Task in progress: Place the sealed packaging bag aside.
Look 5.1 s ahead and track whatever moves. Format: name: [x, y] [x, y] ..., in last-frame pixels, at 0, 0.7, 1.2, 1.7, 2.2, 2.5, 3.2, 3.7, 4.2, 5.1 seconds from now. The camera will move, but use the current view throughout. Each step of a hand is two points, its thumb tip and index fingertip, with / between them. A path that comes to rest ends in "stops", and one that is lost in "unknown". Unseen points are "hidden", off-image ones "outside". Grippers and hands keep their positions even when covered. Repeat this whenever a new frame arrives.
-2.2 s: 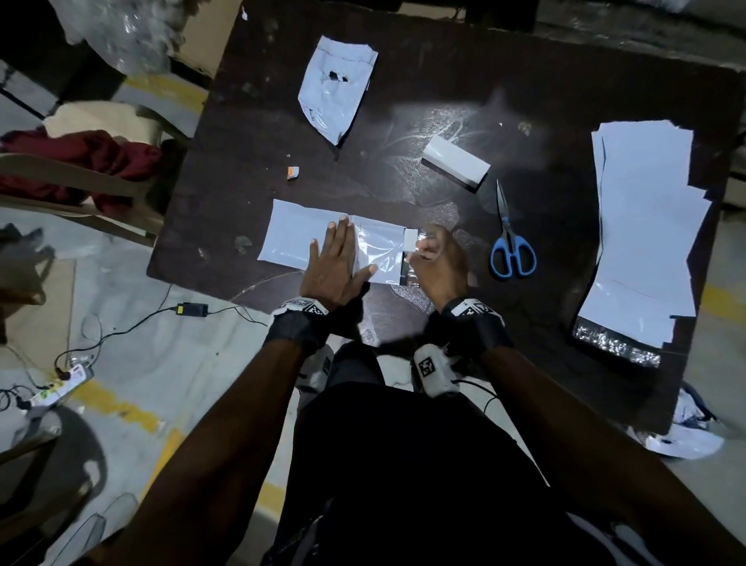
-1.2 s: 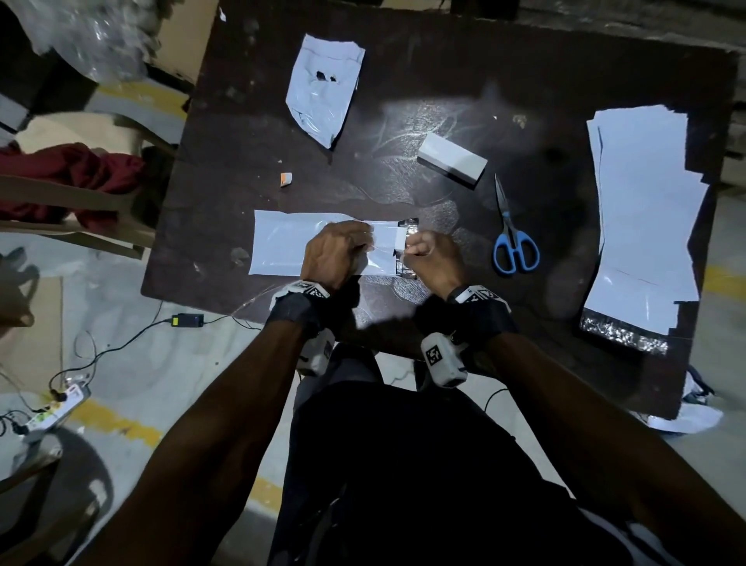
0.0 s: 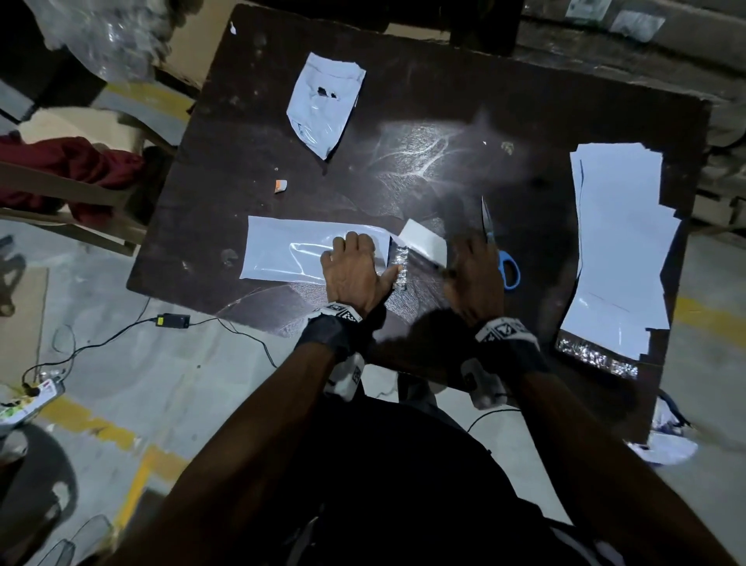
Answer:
white plastic mailer bag: [324, 252] [325, 254] [322, 255] [332, 258] [331, 256] [329, 255] [355, 195] [329, 174] [347, 181] [347, 169]
small white box: [424, 242] [419, 264] [424, 265] [418, 265] [394, 279] hidden hidden hidden hidden hidden
left hand: [398, 266]/[367, 255] [375, 258]/[368, 265] [366, 251]/[394, 238] [376, 236]/[387, 238] [374, 240]/[390, 241] [374, 239]/[391, 238] [332, 154]/[332, 152] [310, 166]/[294, 109] [336, 150]/[337, 130] [317, 114]/[328, 108]
right hand: [443, 272]/[450, 246] [445, 299]/[436, 262] [458, 297]/[448, 261] [445, 297]/[437, 261] [394, 296]/[396, 259] [381, 293]/[393, 254] [362, 203]/[387, 220] [352, 163]/[345, 135] [362, 160]/[367, 124] [391, 134]/[395, 141]

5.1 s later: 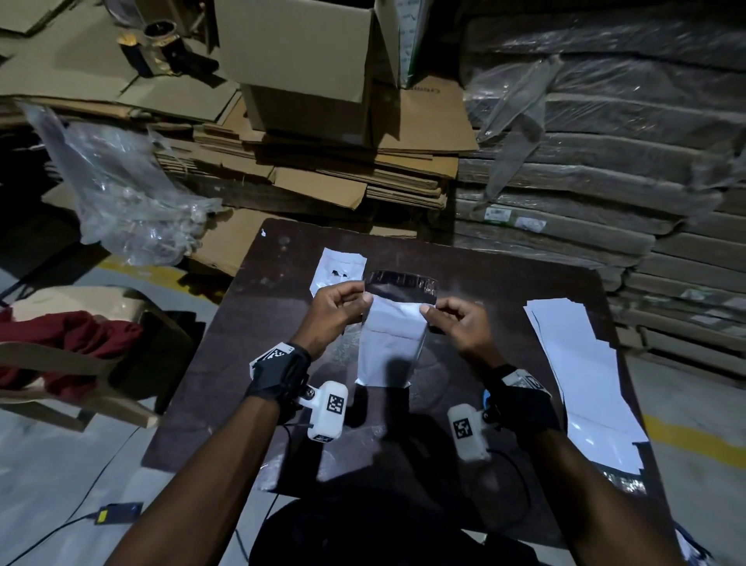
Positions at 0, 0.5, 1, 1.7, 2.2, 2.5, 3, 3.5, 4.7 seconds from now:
white plastic mailer bag: [392, 334] [398, 328] [396, 327] [395, 337] [396, 337] [395, 340] [394, 318] [355, 317] [276, 273]
clear adhesive liner strip: hidden hidden hidden hidden [391, 272] [392, 272] [397, 286] [424, 231] [353, 318]
left hand: [370, 299]/[376, 294] [377, 291]/[382, 302] [377, 287]/[382, 287] [377, 285]/[388, 282] [381, 291]/[384, 287] [383, 292]/[386, 287] [390, 295]/[396, 290] [327, 294]/[332, 289] [242, 248]/[246, 249]
right hand: [421, 308]/[427, 314] [425, 301]/[434, 308] [416, 276]/[424, 272] [388, 278]/[385, 266] [400, 268]/[403, 270] [395, 289]/[390, 280] [400, 285]/[397, 288] [430, 224]/[426, 228] [351, 258]/[350, 262]

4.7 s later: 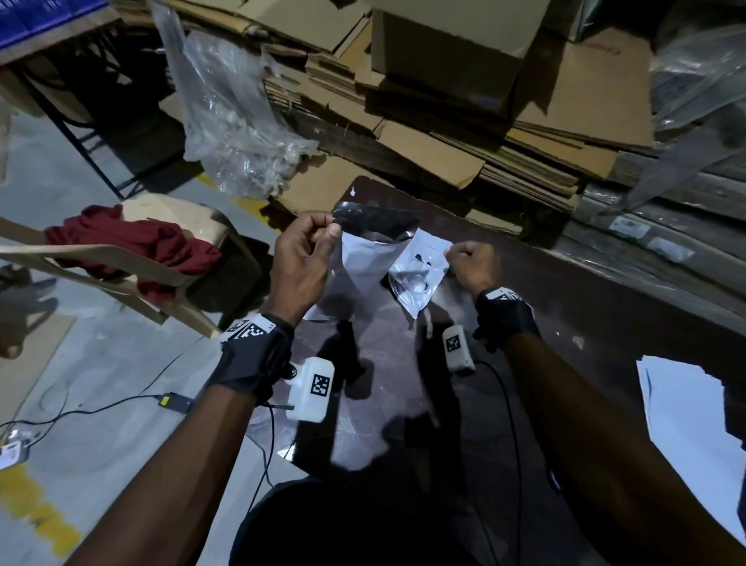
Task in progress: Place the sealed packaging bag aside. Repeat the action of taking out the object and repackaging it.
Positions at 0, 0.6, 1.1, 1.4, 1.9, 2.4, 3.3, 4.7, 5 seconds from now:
white plastic mailer bag: [364, 263] [477, 337] [507, 406] [508, 402] [506, 404] [501, 396] [501, 395] [501, 399] [502, 401]
left hand: [333, 225]/[338, 227] [457, 267]/[463, 274] [494, 343]/[495, 342] [513, 364]/[512, 336] [506, 357]/[478, 350] [483, 352]/[487, 346] [469, 334]/[488, 342] [492, 352]/[497, 337] [503, 367]/[501, 350]
right hand: [445, 252]/[443, 255] [520, 335]/[518, 321] [547, 394]/[563, 421] [556, 384]/[563, 403] [559, 377]/[577, 397] [556, 381]/[560, 370] [577, 380]/[564, 370] [567, 380]/[567, 363] [554, 385]/[553, 370]

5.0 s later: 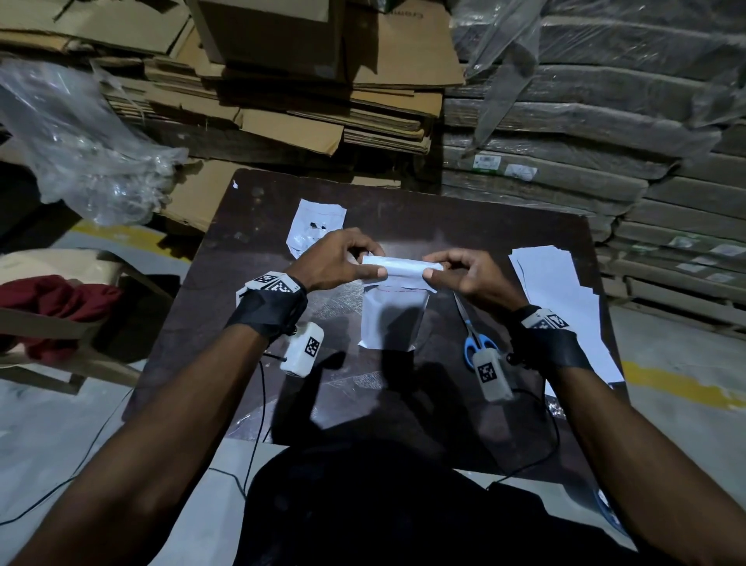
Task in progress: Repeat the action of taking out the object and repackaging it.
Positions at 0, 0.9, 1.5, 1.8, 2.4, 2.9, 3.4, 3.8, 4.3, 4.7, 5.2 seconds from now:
white plastic mailer bag: [394, 301] [394, 306] [394, 307] [383, 315] [346, 362] [346, 362] [339, 361] [341, 362] [341, 361] [339, 365] [337, 369]
left hand: [384, 272]/[381, 261] [388, 289]/[391, 270] [378, 285]/[374, 283] [382, 278]/[379, 272] [345, 378]/[337, 338] [336, 382]/[340, 344] [323, 380]/[336, 341] [315, 381]/[336, 339] [320, 383]/[327, 337] [299, 365]/[284, 341] [249, 321]/[243, 310]
right hand: [426, 272]/[425, 263] [420, 290]/[418, 271] [417, 300]/[421, 284] [422, 281]/[428, 290] [397, 363]/[412, 362] [380, 381]/[379, 337] [388, 390]/[386, 342] [387, 392]/[389, 346] [386, 392]/[384, 342] [371, 367]/[373, 331] [303, 281]/[309, 276]

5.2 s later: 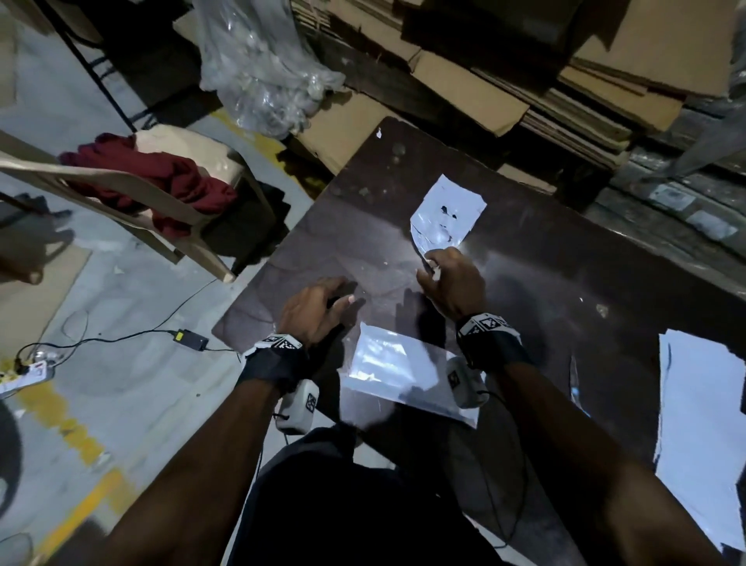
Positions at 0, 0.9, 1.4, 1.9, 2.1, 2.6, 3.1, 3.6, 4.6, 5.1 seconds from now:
white plastic mailer bag: [410, 373] [410, 373] [410, 373] [410, 373] [413, 372] [402, 391] [414, 369] [422, 366] stops
torn white mailer bag: [445, 219] [462, 219] [492, 229] [508, 258] [510, 268] [510, 268] [510, 268] [512, 261] [526, 281] [546, 270]
left hand: [352, 296]/[347, 280] [376, 258]/[375, 248] [366, 273]/[366, 260] [375, 323]/[373, 297] [377, 379]/[376, 325] [375, 394]/[379, 363] [377, 350]/[371, 322] [381, 343]/[376, 315] [392, 334]/[388, 307] [404, 355]/[406, 323]
right hand: [418, 275]/[425, 270] [452, 240]/[466, 238] [486, 264]/[491, 266] [506, 296]/[514, 284] [434, 360]/[447, 341] [432, 412]/[446, 383] [479, 344]/[494, 352] [492, 305]/[503, 295] [554, 297]/[558, 282] [570, 317]/[562, 306]

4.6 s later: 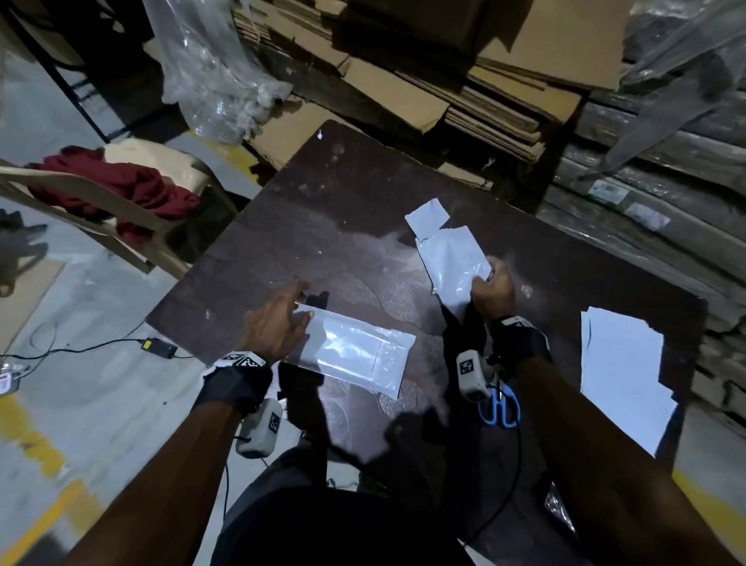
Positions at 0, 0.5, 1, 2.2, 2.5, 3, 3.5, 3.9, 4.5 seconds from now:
white plastic mailer bag: [349, 349] [352, 350] [348, 347] [301, 302] [292, 286] [269, 290] [280, 291] [283, 292] [284, 285]
torn white mailer bag: [455, 266] [468, 253] [461, 283] stops
left hand: [312, 314]/[309, 288] [326, 334]/[329, 305] [328, 364]/[329, 325] [266, 318]/[275, 272] [240, 306]/[255, 263] [194, 299]/[232, 275] [223, 320]/[234, 277] [228, 297]/[240, 253] [231, 284]/[252, 256]
right hand: [472, 277]/[481, 265] [484, 294]/[480, 285] [375, 322]/[373, 305] [288, 309]/[313, 285] [270, 286]/[294, 268] [243, 305]/[278, 271] [255, 309]/[270, 270] [268, 320]/[290, 283] [301, 288]/[323, 290]

